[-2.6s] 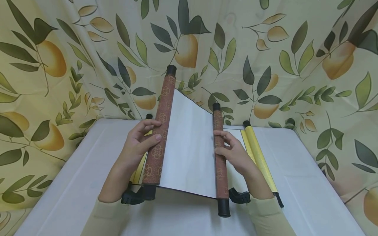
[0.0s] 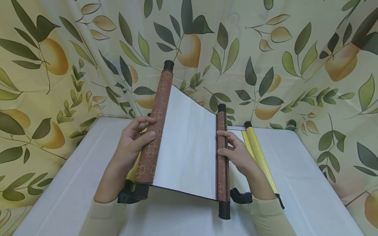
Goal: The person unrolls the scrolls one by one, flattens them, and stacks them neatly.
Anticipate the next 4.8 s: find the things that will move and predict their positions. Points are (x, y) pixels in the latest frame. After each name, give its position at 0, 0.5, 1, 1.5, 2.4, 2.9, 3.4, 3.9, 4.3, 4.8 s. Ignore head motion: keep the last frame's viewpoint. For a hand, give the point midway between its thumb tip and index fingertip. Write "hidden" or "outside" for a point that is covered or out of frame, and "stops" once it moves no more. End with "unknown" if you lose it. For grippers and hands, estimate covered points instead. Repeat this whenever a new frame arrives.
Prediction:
reddish-brown patterned scroll with white paper: (187, 146) (187, 146) (185, 146) (182, 146) (188, 147) (198, 157) (198, 161) stops
left hand: (162, 128) (161, 127) (159, 126) (155, 125) (156, 127) (168, 142) (168, 149) (164, 150) stops
right hand: (224, 141) (224, 141) (224, 141) (223, 142) (235, 140) (245, 144) (248, 145) (247, 146) (248, 146) (250, 146)

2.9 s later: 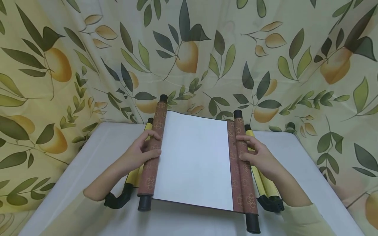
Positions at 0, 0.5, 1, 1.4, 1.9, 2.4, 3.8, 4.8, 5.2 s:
left hand: (167, 145) (167, 152) (164, 153) (163, 153) (161, 154) (159, 154) (158, 151) stops
right hand: (243, 146) (246, 147) (245, 148) (246, 148) (248, 148) (248, 148) (251, 149) stops

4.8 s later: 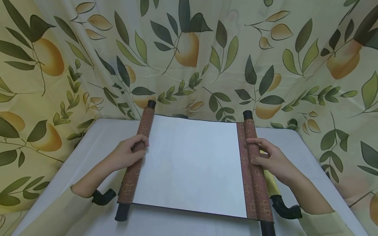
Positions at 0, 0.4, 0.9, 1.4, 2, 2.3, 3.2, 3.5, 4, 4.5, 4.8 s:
left hand: (153, 149) (154, 150) (152, 150) (149, 148) (146, 148) (146, 149) (141, 149) (141, 149) (137, 148) stops

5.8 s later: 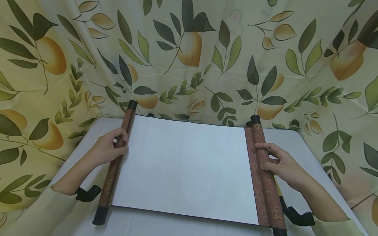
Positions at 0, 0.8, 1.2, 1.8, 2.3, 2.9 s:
reddish-brown patterned scroll with white paper: (188, 167) (189, 167) (190, 166) (190, 167) (185, 164) (180, 161)
right hand: (264, 154) (266, 154) (268, 153) (267, 153) (258, 153) (244, 149)

